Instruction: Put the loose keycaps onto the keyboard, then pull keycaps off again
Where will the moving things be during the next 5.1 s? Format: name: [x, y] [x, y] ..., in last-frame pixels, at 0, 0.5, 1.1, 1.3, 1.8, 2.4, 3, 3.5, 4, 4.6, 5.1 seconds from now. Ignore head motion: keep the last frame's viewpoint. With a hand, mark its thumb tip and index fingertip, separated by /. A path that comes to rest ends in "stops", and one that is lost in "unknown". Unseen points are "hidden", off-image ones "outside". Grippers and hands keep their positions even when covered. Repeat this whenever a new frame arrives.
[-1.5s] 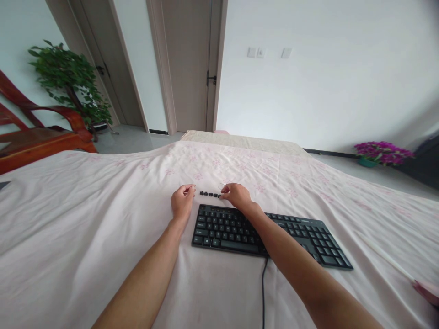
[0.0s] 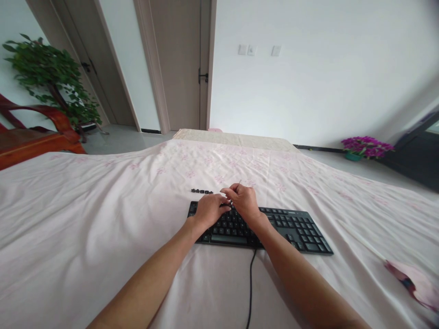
black keycap: hidden hidden hidden hidden hidden hidden hidden hidden hidden [228, 203] [230, 193]
left hand: [229, 208]/[230, 204] [229, 206]/[227, 204] [217, 200]/[223, 200] [218, 203]/[222, 203] [218, 204]/[224, 204] [227, 208]/[227, 204] [228, 203]/[227, 204] [226, 205]/[229, 202] [226, 205]/[227, 205] [219, 196]/[220, 196] [188, 186]/[189, 186]
right hand: [223, 187]/[228, 195] [221, 187]/[226, 195] [231, 185]/[232, 197] [229, 187]/[230, 198] [229, 178]/[229, 190] [221, 185]/[222, 193] [226, 187]/[226, 198] [242, 179]/[233, 192] [233, 180]/[228, 181] [232, 206]/[228, 203] [233, 193]/[232, 195]

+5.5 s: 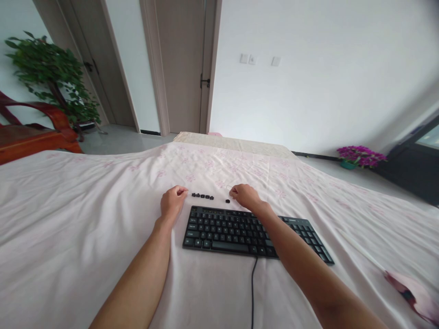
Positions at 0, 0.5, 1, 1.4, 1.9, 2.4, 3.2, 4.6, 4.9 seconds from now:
black keycap: [228, 201] [227, 200] [227, 199] [220, 197] stops
left hand: [186, 192]/[186, 192] [186, 193]/[186, 192] [187, 192]/[187, 192] [186, 192]/[187, 192] [186, 192]/[187, 192] [186, 193]/[186, 192] [195, 205]/[195, 206] [190, 202]/[191, 203] [190, 202]/[190, 205]
right hand: [233, 195]/[232, 197] [231, 200]/[229, 198] [231, 197]/[229, 195] [223, 198]/[221, 196] [220, 198]/[218, 195] [259, 201]/[259, 203] [313, 220]/[312, 227] [303, 218]/[303, 226] [303, 218]/[302, 227]

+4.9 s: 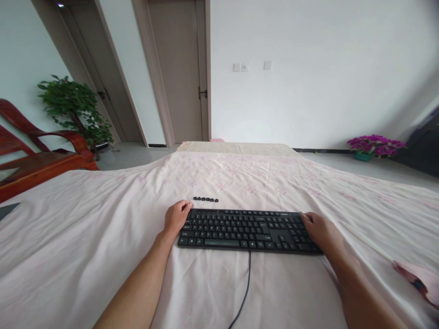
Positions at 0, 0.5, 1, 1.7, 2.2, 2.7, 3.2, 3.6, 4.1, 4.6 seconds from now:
wire keycap puller: hidden hidden hidden hidden hidden hidden hidden hidden [255, 200] [234, 203]
left hand: [191, 204]/[191, 207] [193, 205]/[193, 208] [196, 207]/[195, 210] [195, 209]/[196, 209] [196, 211]/[196, 209] [193, 207]/[194, 210] [190, 204]/[192, 207] [190, 204]/[192, 207] [215, 204]/[218, 204] [218, 208]/[221, 208]
right hand: [300, 213]/[303, 222] [299, 212]/[302, 222] [297, 213]/[301, 220] [298, 214]/[300, 218] [302, 214]/[302, 218] [303, 214]/[302, 218] [303, 214]/[302, 218] [303, 212]/[304, 221] [254, 188]/[248, 195] [228, 197]/[230, 199]

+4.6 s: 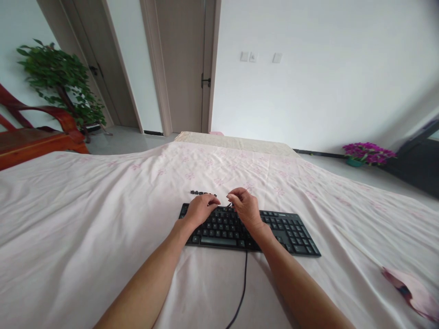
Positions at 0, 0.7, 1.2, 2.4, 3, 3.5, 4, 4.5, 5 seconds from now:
wire keycap puller: [234, 201] [228, 198] [227, 195] [239, 194] hidden hidden hidden hidden [235, 188]
black keycap: hidden hidden hidden hidden [226, 208] [222, 205] [222, 196] stops
left hand: [217, 205]/[220, 204] [222, 209]/[224, 206] [226, 209]/[225, 206] [202, 190]/[203, 192] [185, 188]/[187, 191] stops
right hand: [229, 194]/[231, 197] [219, 191]/[223, 195] [217, 192]/[222, 197] [237, 181]/[228, 191] [231, 208]/[228, 210] [224, 207]/[222, 205] [225, 196]/[223, 197] [223, 194]/[220, 194] [228, 184]/[229, 191]

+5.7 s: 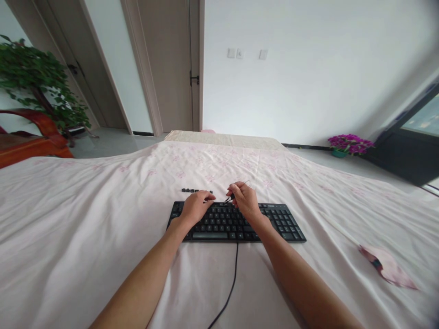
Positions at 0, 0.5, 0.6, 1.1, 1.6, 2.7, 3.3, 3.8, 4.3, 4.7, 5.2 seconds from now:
wire keycap puller: [232, 196] [226, 196] [227, 195] [228, 194] [230, 193] hidden hidden [241, 192] [240, 192] [241, 193] [241, 187]
black keycap: hidden hidden hidden hidden hidden [221, 203] [219, 200] [215, 191] stops
left hand: [213, 201]/[216, 200] [222, 205]/[223, 202] [223, 204]/[223, 202] [224, 203]/[224, 202] [223, 207]/[225, 200] [177, 187]/[179, 187] [178, 187]/[180, 187] [178, 187]/[180, 187] [178, 187]/[180, 187] [178, 188]/[180, 187] [192, 185]/[194, 185]
right hand: [231, 184]/[230, 190] [218, 189]/[221, 192] [217, 189]/[220, 192] [218, 190]/[220, 193] [232, 178]/[225, 189] [224, 203]/[222, 204] [220, 201]/[220, 202] [218, 190]/[217, 190] [217, 191]/[216, 191] [216, 191]/[217, 190] [238, 173]/[231, 182]

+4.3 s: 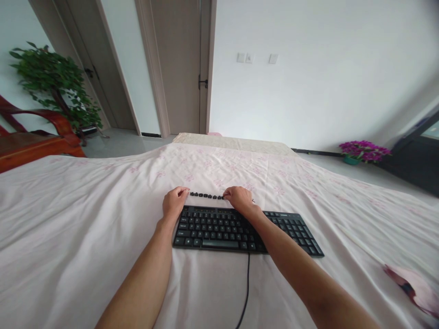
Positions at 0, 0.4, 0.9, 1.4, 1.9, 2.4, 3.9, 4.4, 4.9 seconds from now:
wire keycap puller: [251, 199] [251, 200] [253, 194] [244, 204] [242, 201] [245, 205] hidden [259, 201] [257, 202]
black keycap: hidden hidden hidden hidden hidden hidden [240, 212] [230, 195] [229, 198]
left hand: [187, 191]/[189, 191] [187, 191]/[189, 191] [202, 190]/[204, 190] [232, 212]/[234, 207] [238, 211]/[237, 210] [240, 208]/[238, 211] [198, 190]/[199, 186] [186, 191]/[187, 189] [186, 192]/[188, 189]
right hand: [227, 197]/[226, 196] [226, 196]/[226, 196] [251, 179]/[243, 188] [241, 191]/[238, 196] [233, 193]/[235, 197] [235, 198]/[236, 203] [243, 213]/[240, 213] [234, 194]/[232, 194] [232, 197]/[231, 197]

